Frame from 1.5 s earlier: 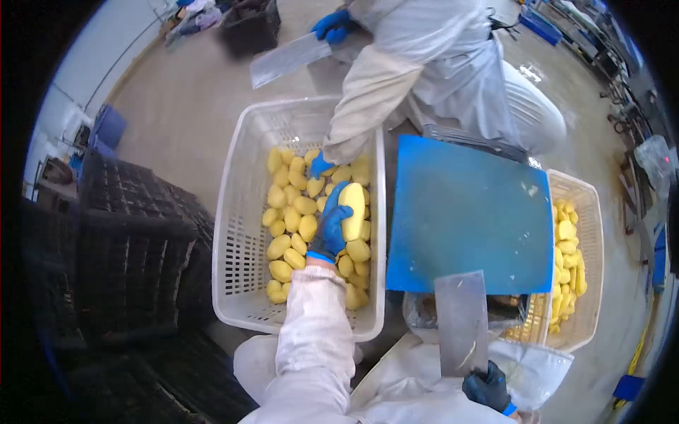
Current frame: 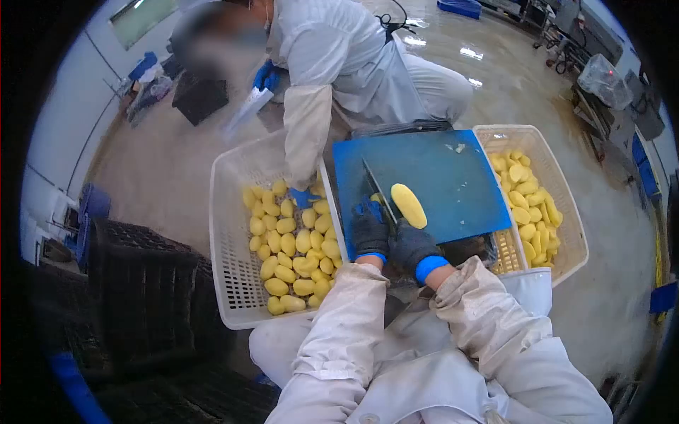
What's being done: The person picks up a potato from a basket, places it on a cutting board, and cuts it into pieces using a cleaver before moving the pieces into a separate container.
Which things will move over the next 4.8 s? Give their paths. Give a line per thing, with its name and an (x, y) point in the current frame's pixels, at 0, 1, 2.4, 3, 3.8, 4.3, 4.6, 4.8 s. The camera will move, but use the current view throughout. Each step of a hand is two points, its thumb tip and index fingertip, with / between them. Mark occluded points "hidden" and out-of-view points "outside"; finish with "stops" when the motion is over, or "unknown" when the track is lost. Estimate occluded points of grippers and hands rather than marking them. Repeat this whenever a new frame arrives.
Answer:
steel cleaver: (380, 195) (436, 296) (401, 301) (402, 302) (411, 279) (414, 246) (384, 223) (380, 220)
large peeled potato: hidden hidden hidden (315, 288) (339, 213) (367, 215) stops
left hand: (379, 207)/(366, 196) (401, 199)/(384, 181) (337, 249)/(330, 233) (316, 279)/(317, 265) (339, 206)/(343, 200) (361, 214)/(347, 206) stops
right hand: (392, 237)/(401, 230) (453, 331)/(452, 329) (424, 334)/(421, 322) (424, 333)/(420, 324) (431, 321)/(429, 316) (434, 292)/(437, 287) (405, 266)/(415, 259) (398, 258)/(409, 251)

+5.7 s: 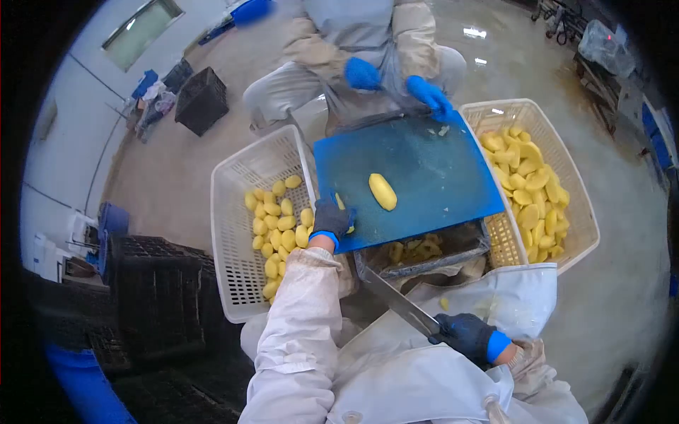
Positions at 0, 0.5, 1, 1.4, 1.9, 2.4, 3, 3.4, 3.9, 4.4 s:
steel cleaver: (399, 303) (403, 298) (402, 313) (377, 319) (380, 312) (376, 308) (382, 228) (382, 222) (370, 231) (409, 293)
peeled potato with blemished core: hidden hidden hidden hidden hidden (288, 220) (362, 214) (361, 214) (355, 217) (345, 218)
left hand: (348, 204)/(328, 198) (349, 192)/(352, 191) (439, 207)/(451, 191) (254, 255)/(252, 250) (298, 244)/(296, 237) (292, 218)/(290, 202) (348, 203)/(343, 204) (350, 211)/(345, 206) (340, 215)/(338, 210) (347, 227)/(343, 207)
right hand: (431, 339)/(437, 327) (434, 333)/(438, 321) (429, 335)/(436, 325) (408, 334)/(410, 324) (398, 312)/(401, 314) (412, 325)/(418, 320) (406, 284)/(411, 273) (404, 264)/(410, 258) (396, 278)/(404, 266) (439, 336)/(438, 322)

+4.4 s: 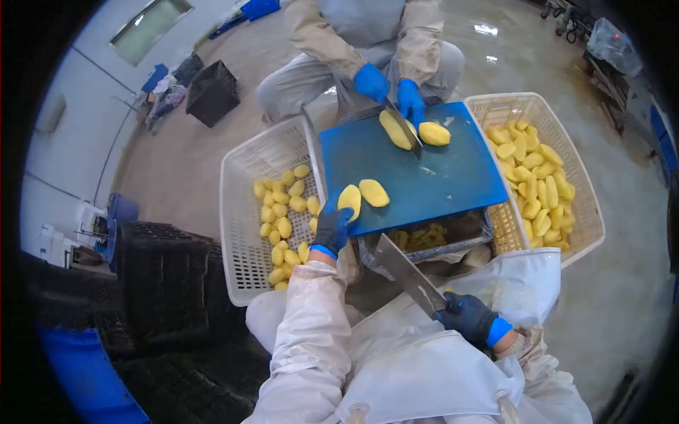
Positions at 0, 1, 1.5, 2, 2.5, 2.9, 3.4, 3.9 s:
steel cleaver: (410, 276) (420, 181) (439, 180) (471, 186) (496, 172) (478, 169) (464, 162) (468, 165)
peeled potato with blemished core: (349, 202) (377, 243) (391, 247) (430, 229) (420, 210) (430, 211) (418, 213) (415, 212)
left hand: (351, 211)/(348, 193) (353, 236)/(375, 219) (370, 230)/(392, 215) (430, 221)/(425, 201) (406, 191)/(420, 187) (435, 208)/(434, 187) (423, 219)/(415, 187) (430, 223)/(409, 189)
right hand: (438, 320)/(438, 306) (426, 257)/(425, 249) (433, 265)/(432, 250) (447, 238)/(448, 234) (477, 216)/(475, 214) (464, 230)/(461, 223) (458, 218)/(453, 213) (458, 220)/(456, 213)

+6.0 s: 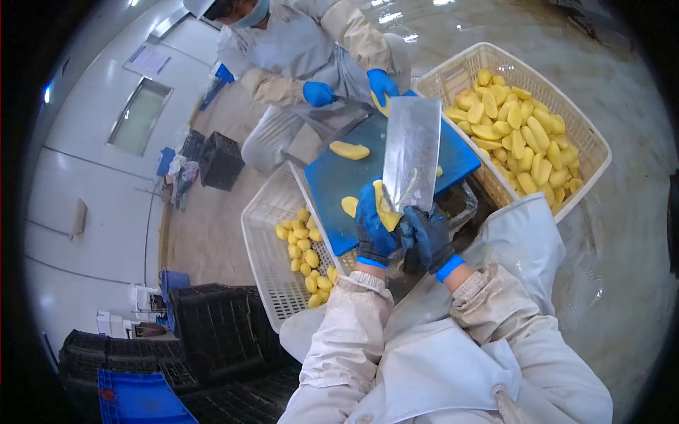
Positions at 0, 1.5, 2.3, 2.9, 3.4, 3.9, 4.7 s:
steel cleaver: (411, 155) (402, 170) (404, 172) (404, 164) (396, 172) (356, 222) (344, 237)
peeled potato with blemished core: (385, 207) (372, 211) (352, 212) (347, 214) (335, 227) (333, 234) (341, 231)
left hand: (403, 208)/(376, 185) (355, 199)/(367, 193) (335, 201)/(351, 194) (325, 198)/(344, 183) (324, 225)/(326, 203) (327, 230)/(321, 227) (336, 230)/(332, 228)
right hand: (407, 210)/(404, 206) (402, 215)/(403, 202) (407, 214)/(408, 207) (416, 211)/(419, 211) (413, 218)/(416, 217) (382, 257)/(389, 256) (370, 269)/(380, 262)

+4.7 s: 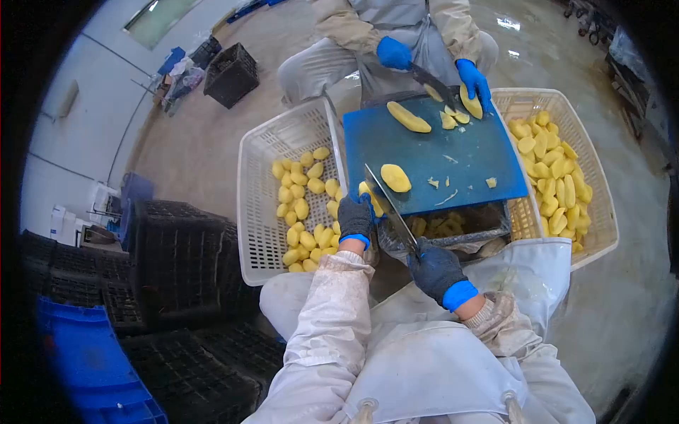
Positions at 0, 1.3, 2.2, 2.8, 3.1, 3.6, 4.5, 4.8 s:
steel cleaver: (390, 210) (427, 223) (466, 222) (475, 212) (469, 199) (485, 203) (428, 212) (417, 219)
peeled potato with blemished core: (370, 198) (363, 208) (438, 211) (435, 201) (443, 201) (441, 158) hidden hidden
left hand: (366, 195)/(360, 191) (359, 208)/(362, 201) (437, 216)/(438, 207) (433, 203)/(431, 188) (443, 209)/(444, 192) (438, 158)/(433, 141) (377, 199)/(370, 185) (372, 200)/(370, 194)
right hand: (410, 255)/(418, 251) (441, 270)/(440, 266) (467, 259)/(464, 261) (476, 252)/(474, 252) (465, 239)/(462, 242) (479, 238)/(481, 238) (443, 258)/(444, 260) (433, 262)/(436, 256)

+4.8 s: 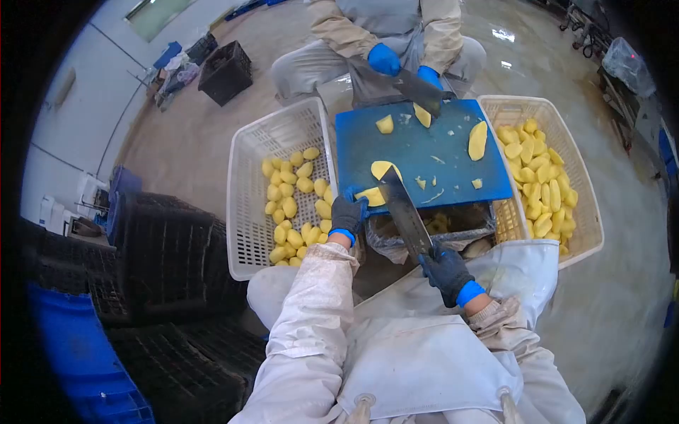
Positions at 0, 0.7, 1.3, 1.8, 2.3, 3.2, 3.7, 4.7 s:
steel cleaver: (405, 215) (391, 210) (432, 229) (449, 227) (456, 221) (456, 219) (449, 216) (422, 211)
flat potato half: (385, 171) (385, 171) (385, 171) (385, 171) (385, 171) (385, 171) (390, 178) (396, 193)
small potato wedge: (370, 196) (369, 196) (360, 200) (443, 142) hidden hidden hidden hidden
left hand: (361, 197)/(359, 192) (364, 197)/(363, 193) (354, 207)/(355, 194) (436, 156)/(443, 132) (381, 196)/(365, 179) (452, 185)/(438, 169) (384, 177)/(377, 168) (387, 194)/(385, 193)
right hand: (420, 257)/(423, 252) (412, 254)/(421, 249) (440, 276)/(442, 277) (448, 268)/(450, 264) (455, 260)/(455, 261) (452, 258)/(453, 257) (449, 258)/(449, 256) (427, 254)/(429, 256)

